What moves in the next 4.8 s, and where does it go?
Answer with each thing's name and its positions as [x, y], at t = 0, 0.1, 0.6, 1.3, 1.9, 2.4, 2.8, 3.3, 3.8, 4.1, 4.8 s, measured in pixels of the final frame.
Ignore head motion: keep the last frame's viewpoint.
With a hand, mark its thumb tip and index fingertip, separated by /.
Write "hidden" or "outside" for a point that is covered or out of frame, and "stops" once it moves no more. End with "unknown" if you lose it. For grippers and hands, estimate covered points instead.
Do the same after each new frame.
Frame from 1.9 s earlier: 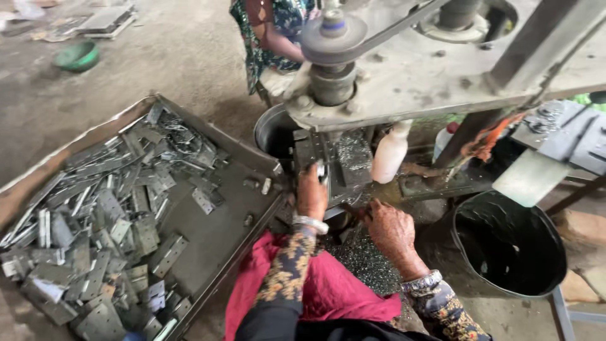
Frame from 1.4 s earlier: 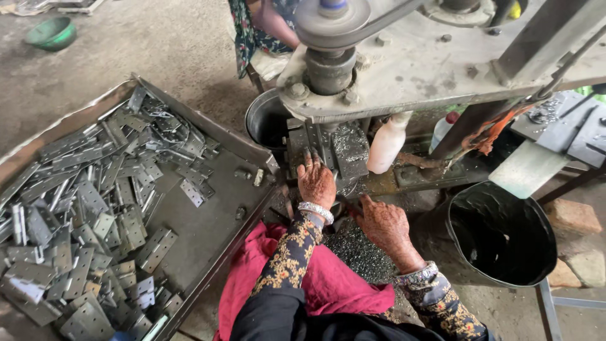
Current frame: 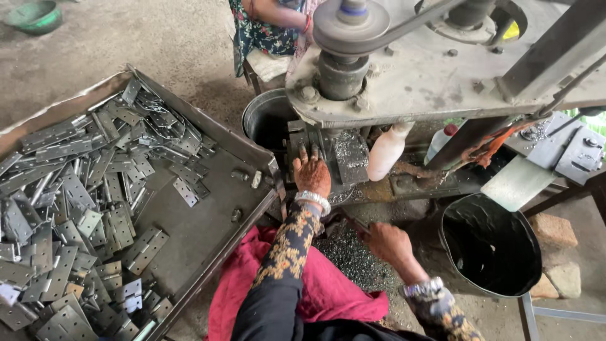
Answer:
metal machine lever: [356, 225] [355, 226] [353, 217] [351, 217] [353, 216] [359, 233] [357, 233] [357, 229] [353, 225] [352, 227] [352, 203]
steel hinge: [309, 148] [308, 145] [318, 181] [320, 171] [313, 152] [313, 156] [314, 154] [310, 149] [311, 140] [315, 138] hidden
steel hinge: [189, 189] [189, 189] [189, 189] [189, 189] [189, 189] [189, 189] [189, 189] [189, 189] [189, 189] [189, 189] [187, 175]
left hand: [325, 163]/[319, 158] [323, 158]/[317, 151] [339, 194]/[327, 180] [329, 186]/[322, 180] [327, 166]/[322, 163] [325, 175]/[322, 167] [326, 170]/[322, 160] [325, 167]/[319, 155] [322, 158]/[316, 152] [325, 158]/[323, 153] [187, 167]/[174, 161]
right hand: [356, 238]/[373, 238] [356, 236]/[374, 242] [354, 222]/[368, 219] [349, 225]/[366, 214] [357, 228]/[373, 226] [359, 240]/[374, 240] [356, 239]/[371, 241] [355, 239]/[369, 241] [355, 238]/[371, 244] [356, 241]/[370, 241] [368, 198]/[376, 199]

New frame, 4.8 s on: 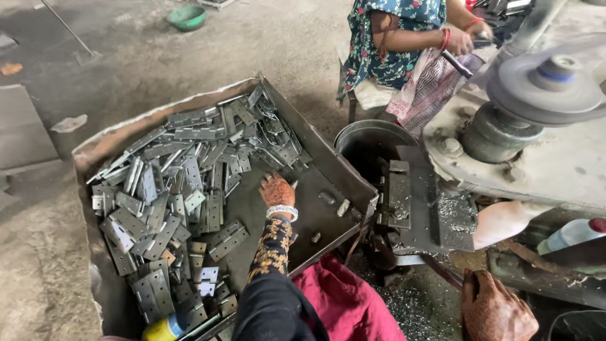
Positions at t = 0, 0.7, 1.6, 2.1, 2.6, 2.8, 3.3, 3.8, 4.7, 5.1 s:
metal machine lever: [445, 272] [436, 269] [438, 275] [438, 276] [438, 282] [438, 289] [440, 294] [441, 314] [439, 311] [442, 297]
steel hinge: [282, 188] [270, 208] [269, 250] stops
steel hinge: hidden hidden [374, 190] [404, 209] [405, 212] [407, 212] [408, 215] [408, 207] [411, 188] [414, 263]
left hand: [284, 179]/[274, 171] [270, 210]/[252, 203] [374, 214]/[386, 194] [400, 236]/[411, 213] [431, 240]/[418, 218] [429, 237]/[416, 222] [423, 241]/[414, 227] [427, 224]/[421, 204] [429, 205]/[423, 193] [425, 271]/[429, 259]
right hand: [469, 274]/[479, 278] [454, 280]/[464, 283] [460, 287]/[468, 291] [455, 290]/[465, 288] [439, 302]/[459, 293] [440, 314]/[459, 309] [437, 316]/[456, 329] [438, 312]/[455, 320] [436, 317]/[453, 330] [438, 307]/[457, 307]

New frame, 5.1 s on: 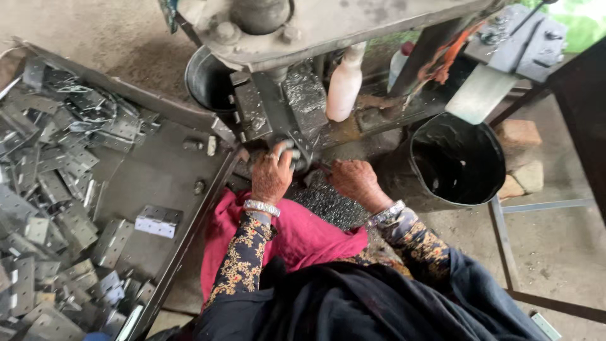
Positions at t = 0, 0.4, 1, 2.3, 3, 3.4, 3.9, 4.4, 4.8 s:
metal machine lever: [324, 168] [323, 167] [327, 180] [330, 177] [319, 158] [321, 160] [324, 164] stops
steel hinge: [158, 222] [158, 222] [158, 222] [158, 222] [157, 210] [159, 212] [276, 120] [265, 103] [265, 104]
steel hinge: [292, 154] [278, 123] [269, 112] [261, 89] [265, 84] [265, 84] [265, 84] hidden hidden
left hand: [299, 156]/[298, 144] [297, 137]/[287, 135] [295, 120]/[275, 113] [279, 105]/[272, 96] [157, 198]/[130, 196] [163, 212]/[163, 207] [301, 134]/[287, 116] [291, 122]/[277, 117] [289, 122]/[277, 110]
right hand: [323, 177]/[337, 169] [326, 177]/[338, 170] [328, 190]/[343, 189] [329, 189]/[341, 188] [330, 147]/[336, 143] [330, 155]/[337, 147] [325, 173]/[334, 157] [328, 187]/[341, 179] [330, 180]/[342, 178]

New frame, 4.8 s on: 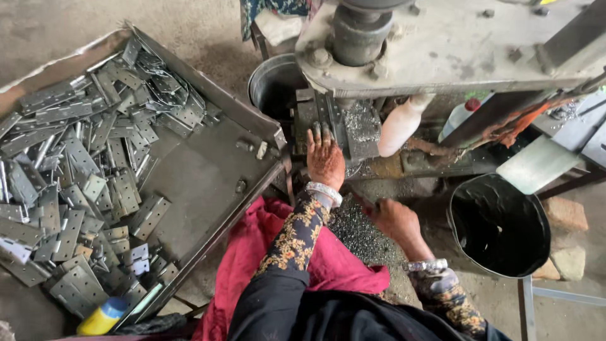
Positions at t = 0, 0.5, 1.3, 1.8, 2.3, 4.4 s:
metal machine lever: [360, 199] [365, 213] [362, 195] [364, 194] [360, 192] [366, 195]
steel hinge: [323, 127] [319, 118] [322, 156] [323, 135] [324, 130] [326, 111]
left hand: [340, 149]/[330, 134] [336, 135]/[329, 120] [337, 167]/[334, 153] [344, 151]/[337, 148] [348, 147]/[330, 124] [136, 212]/[113, 211]
right hand: [364, 214]/[376, 215] [360, 214]/[375, 218] [372, 183]/[383, 173] [375, 185]/[382, 182] [363, 196]/[376, 184] [377, 181]/[386, 182]

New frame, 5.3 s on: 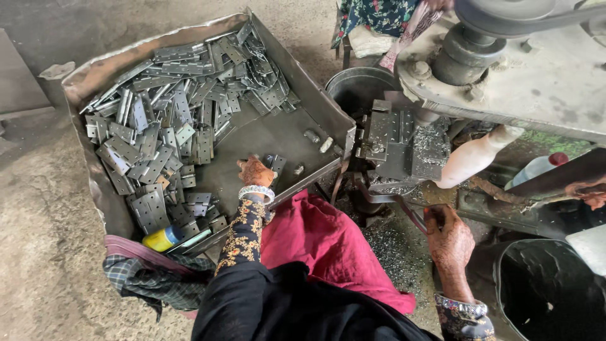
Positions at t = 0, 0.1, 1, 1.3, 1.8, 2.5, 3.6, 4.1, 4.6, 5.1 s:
metal machine lever: [413, 215] [412, 216] [409, 218] [412, 222] [410, 224] [408, 231] [407, 234] [411, 222] [408, 224] [408, 232]
steel hinge: [273, 166] [271, 165] [369, 151] [392, 164] [390, 147] [391, 147] [392, 126] [415, 159] [389, 158] [391, 147]
left hand: [277, 168]/[255, 149] [277, 171]/[255, 151] [361, 168]/[368, 161] [405, 184]/[399, 162] [402, 171]/[393, 155] [403, 168]/[399, 154] [407, 143]/[402, 131] [416, 171]/[425, 157] [398, 188]/[386, 186] [404, 171]/[397, 157]
right hand: [426, 214]/[432, 211] [426, 216]/[431, 212] [421, 220]/[429, 216] [413, 225]/[427, 219] [407, 234]/[421, 229] [406, 236]/[415, 242] [401, 239]/[414, 245] [420, 221]/[427, 219] [404, 233]/[422, 234] [405, 238]/[419, 244]

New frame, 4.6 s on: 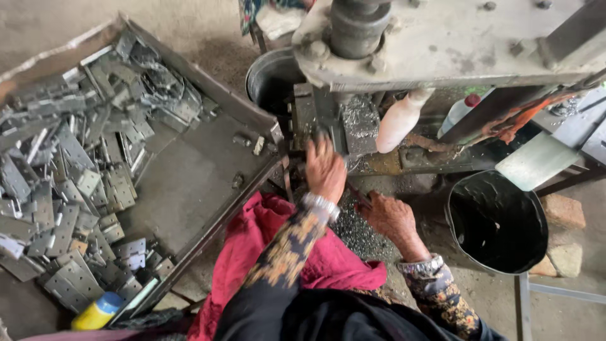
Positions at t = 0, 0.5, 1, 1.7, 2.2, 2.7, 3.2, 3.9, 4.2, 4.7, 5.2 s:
metal machine lever: [358, 195] [360, 203] [362, 193] [363, 205] [358, 179] [363, 182] [353, 178] [359, 188] [358, 190] [359, 199] [360, 190]
steel hinge: [322, 137] [320, 126] [317, 112] [319, 105] [326, 106] [326, 106] [326, 106] [326, 106] hidden hidden hidden
steel hinge: hidden hidden hidden hidden hidden [181, 101] [187, 157] [333, 147] [320, 132] [318, 126] [314, 113]
left hand: [339, 164]/[328, 165] [339, 146]/[330, 134] [333, 130]/[327, 123] [325, 140]/[314, 119] [214, 110]/[179, 100] [193, 104]/[182, 88] [187, 165]/[180, 154] [353, 164]/[337, 152] [335, 157]/[327, 155] [336, 145]/[330, 137] [332, 134]/[325, 122]
right hand: [356, 206]/[373, 200] [359, 210]/[373, 211] [360, 208]/[377, 214] [360, 219]/[371, 218] [374, 172]/[384, 174] [380, 179]/[391, 177] [369, 178]/[377, 177] [365, 198]/[375, 184] [356, 198]/[370, 184] [357, 205]/[370, 208] [357, 207]/[373, 210]

